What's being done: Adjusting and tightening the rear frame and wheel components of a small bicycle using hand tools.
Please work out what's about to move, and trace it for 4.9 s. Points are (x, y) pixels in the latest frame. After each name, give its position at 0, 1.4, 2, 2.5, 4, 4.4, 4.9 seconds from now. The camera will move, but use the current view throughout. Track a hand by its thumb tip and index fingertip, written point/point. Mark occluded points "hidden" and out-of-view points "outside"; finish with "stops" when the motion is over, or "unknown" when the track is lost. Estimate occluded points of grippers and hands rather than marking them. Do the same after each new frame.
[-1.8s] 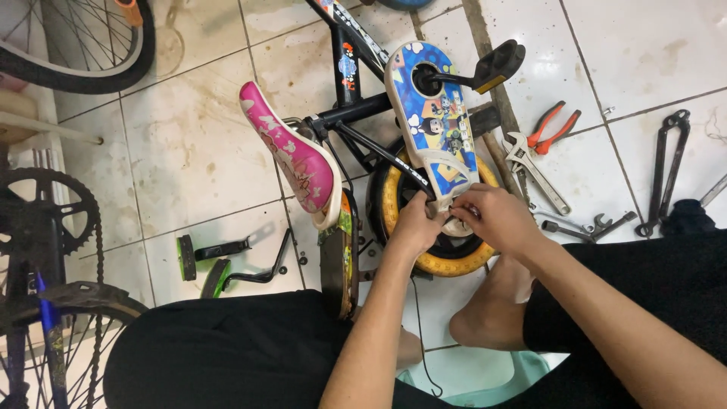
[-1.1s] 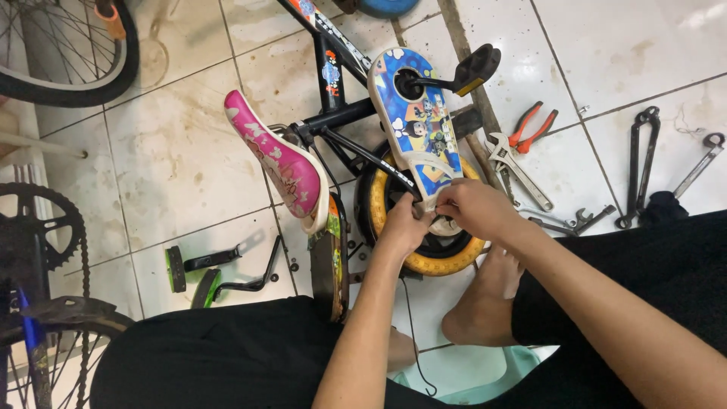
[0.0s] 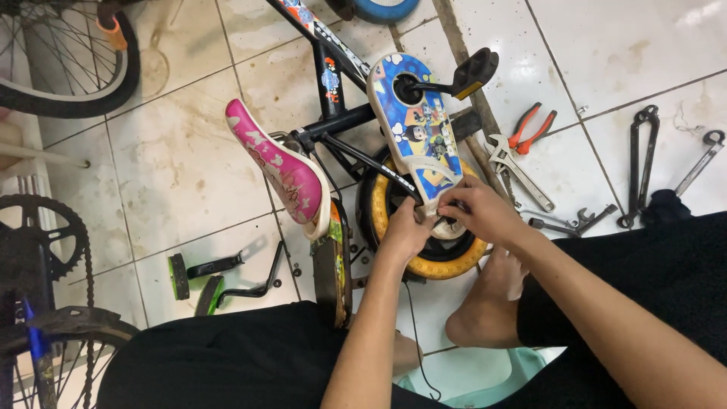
stubby red-handled screwdriver: hidden hidden (462, 203) (489, 198) (474, 214) (470, 216) (465, 216)
right hand: (440, 213)/(443, 208) (443, 211)/(444, 210) (457, 205)/(450, 196) (481, 204)/(477, 198) (452, 222)/(457, 207) (451, 222)/(452, 210) (453, 223)/(453, 213)

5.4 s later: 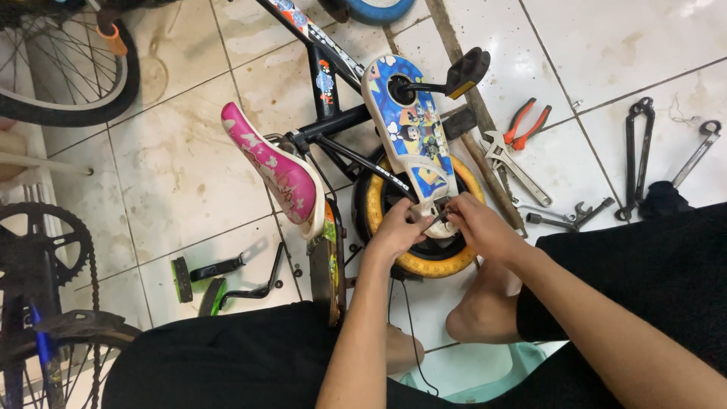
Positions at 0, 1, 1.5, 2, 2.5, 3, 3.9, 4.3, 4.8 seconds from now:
stubby red-handled screwdriver: (448, 211) (457, 208) (458, 211) (459, 216) (462, 208) (464, 201) (459, 215) stops
right hand: (448, 217)/(453, 212) (432, 211)/(432, 202) (437, 210)/(432, 203) (438, 213)/(431, 210) (443, 210)/(437, 203) (444, 204)/(441, 197) (431, 216)/(433, 211) stops

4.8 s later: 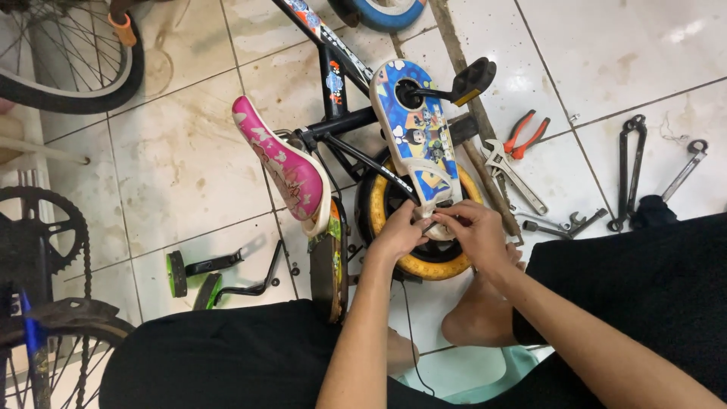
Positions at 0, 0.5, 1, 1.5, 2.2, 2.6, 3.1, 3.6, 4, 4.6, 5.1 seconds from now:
right hand: (433, 220)/(434, 213) (436, 222)/(433, 217) (439, 226)/(436, 218) (438, 224)/(437, 213) (439, 219)/(438, 211) (439, 218)/(437, 212) (440, 219)/(442, 212) (442, 217)/(444, 214) (441, 217)/(447, 216) (436, 213)/(442, 215) (449, 202)/(453, 196)

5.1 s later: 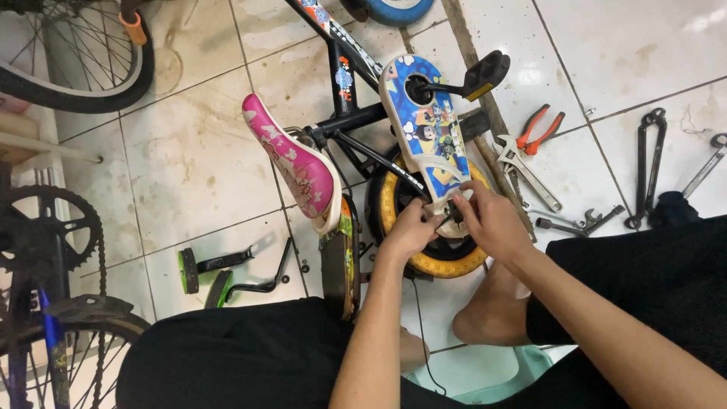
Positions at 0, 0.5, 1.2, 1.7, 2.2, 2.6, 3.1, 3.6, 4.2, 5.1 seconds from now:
stubby red-handled screwdriver: hidden (482, 184) (475, 190) (475, 193) (464, 203) (467, 199) (459, 200) (462, 196) (466, 198) (455, 202)
right hand: (457, 198)/(461, 192) (473, 184)/(478, 168) (465, 191)/(473, 180) (456, 195)/(474, 183) (475, 205)/(467, 189) (461, 201)/(474, 199) (469, 195)/(474, 193) (453, 187)/(467, 183) (462, 196)/(477, 200) (456, 191)/(477, 203)

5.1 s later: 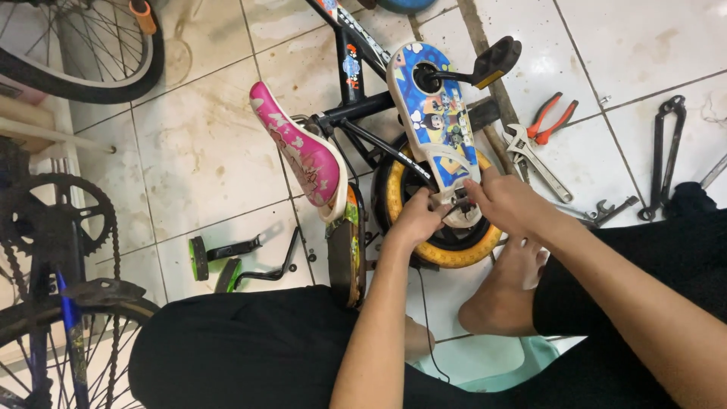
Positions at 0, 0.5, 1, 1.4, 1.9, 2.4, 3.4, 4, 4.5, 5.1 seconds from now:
right hand: (464, 181)/(486, 194) (464, 181)/(494, 204) (464, 190)/(482, 191) (476, 191)/(476, 179) (464, 181)/(477, 181) (467, 183)/(481, 192) (479, 193)/(477, 178) (468, 186)/(477, 182) (464, 179)/(487, 193) (463, 179)/(485, 191)

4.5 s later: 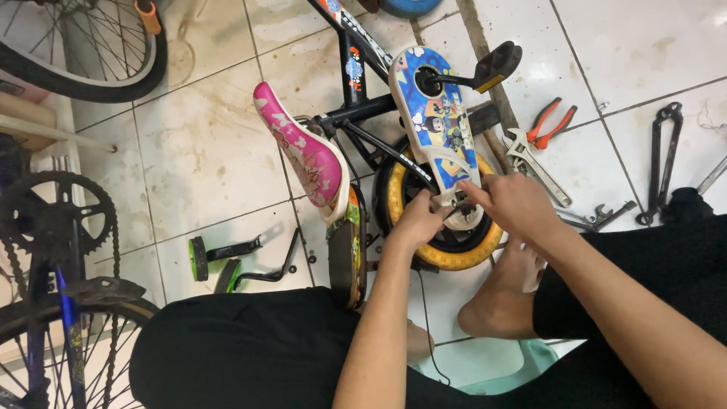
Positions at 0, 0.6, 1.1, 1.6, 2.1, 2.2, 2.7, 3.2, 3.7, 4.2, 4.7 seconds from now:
stubby red-handled screwdriver: (462, 193) (462, 194) (464, 195) (472, 197) (473, 197) (468, 194) (474, 192) (471, 197) (478, 193) (477, 192) (483, 195)
right hand: (466, 184)/(489, 197) (465, 184)/(487, 196) (466, 188)/(484, 192) (473, 194)/(479, 198) (483, 191)/(470, 186) (480, 185)/(471, 192) (471, 183)/(473, 191) (478, 190)/(497, 207) (475, 181)/(483, 192) (481, 198)/(474, 165) (486, 211)/(483, 188)

